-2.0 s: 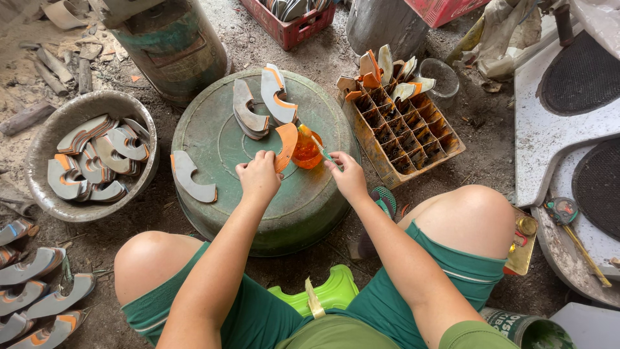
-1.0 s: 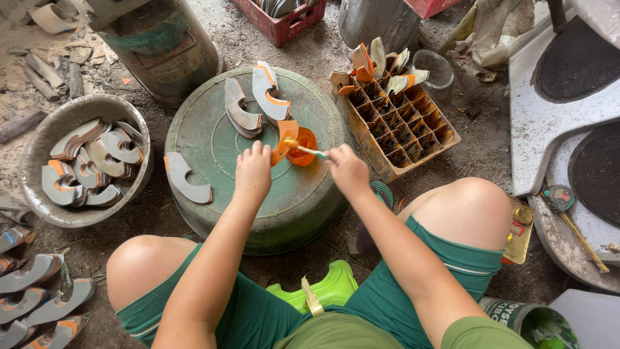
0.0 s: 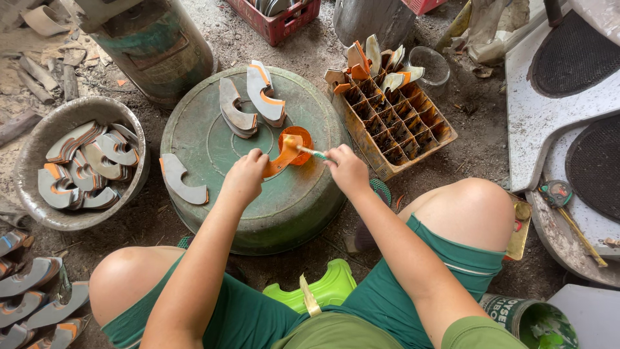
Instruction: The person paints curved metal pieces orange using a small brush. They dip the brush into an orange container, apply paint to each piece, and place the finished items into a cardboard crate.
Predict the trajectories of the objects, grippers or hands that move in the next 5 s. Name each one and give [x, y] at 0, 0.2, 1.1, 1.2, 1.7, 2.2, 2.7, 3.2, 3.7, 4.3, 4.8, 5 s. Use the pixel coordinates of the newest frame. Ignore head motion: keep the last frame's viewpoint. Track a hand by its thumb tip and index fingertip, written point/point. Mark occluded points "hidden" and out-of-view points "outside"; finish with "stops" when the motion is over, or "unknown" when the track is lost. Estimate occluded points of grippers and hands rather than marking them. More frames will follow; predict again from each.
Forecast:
orange curved piece: [286, 157] [292, 159] [286, 151] [284, 148] [278, 143] [268, 143] [275, 146] [281, 149] stops
green and white toothbrush: [311, 151] [312, 147] [317, 145] [315, 143] [326, 140] [306, 154] [311, 148] [322, 136] [322, 140] [315, 146] [318, 145] [322, 133]
left hand: [256, 178]/[266, 161] [264, 182]/[271, 163] [260, 179]/[265, 155] [260, 178]/[263, 153] [256, 175]/[258, 150] [249, 176]/[249, 151] [251, 176]/[254, 152] [254, 178]/[257, 155] stops
right hand: [326, 160]/[329, 156] [323, 160]/[326, 156] [326, 157]/[329, 154] [325, 157]/[329, 153] [332, 154]/[334, 151] [320, 165]/[323, 161] [326, 160]/[328, 155] [336, 148]/[337, 143] [339, 144]/[340, 143] [331, 156]/[331, 151] [330, 154]/[330, 148] [333, 149]/[336, 143]

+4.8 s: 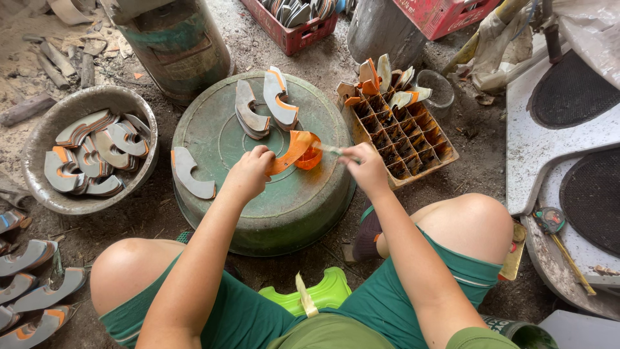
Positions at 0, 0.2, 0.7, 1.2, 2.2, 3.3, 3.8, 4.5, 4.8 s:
orange curved piece: [294, 151] [292, 150] [264, 146] [269, 128] [382, 101] [376, 103] [377, 103] [378, 101] [382, 99]
green and white toothbrush: [330, 149] [335, 138] [306, 145] [303, 150] hidden hidden hidden hidden hidden
left hand: [267, 180]/[272, 156] [269, 181]/[271, 155] [270, 163]/[252, 140] [265, 138]/[266, 130] [389, 103]/[383, 109] [383, 105]/[363, 104] [386, 93]/[368, 98] [386, 92]/[374, 96] [387, 93]/[382, 88]
right hand: [341, 158]/[341, 153] [344, 154]/[347, 149] [321, 145]/[321, 144] [296, 158]/[303, 127] [401, 175]/[392, 158] [377, 174]/[364, 165] [383, 165]/[370, 159] [381, 165]/[369, 157] [385, 161]/[375, 156]

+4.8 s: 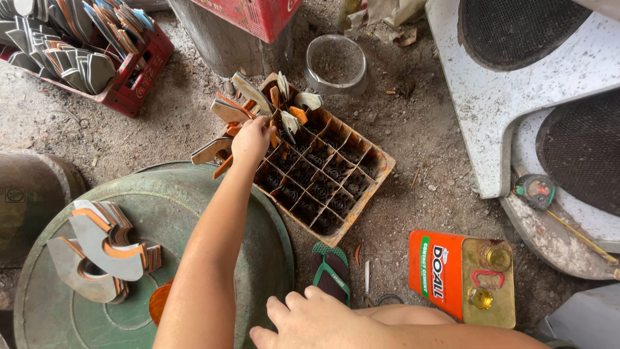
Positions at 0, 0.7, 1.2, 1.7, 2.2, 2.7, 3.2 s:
orange curved piece: [273, 137] [276, 124] [275, 127] [273, 131] [277, 120] [278, 133] [274, 135]
left hand: [274, 127]/[266, 120] [262, 120]/[262, 116] [262, 117]/[264, 115] [261, 115]/[266, 111] [257, 107]/[263, 102] [263, 132]/[283, 111] [268, 145]/[256, 116]
right hand: outside/[264, 331] outside/[266, 334] [296, 329]/[296, 315] [292, 328]/[294, 312] [287, 328]/[290, 311] [276, 338]/[270, 315] outside

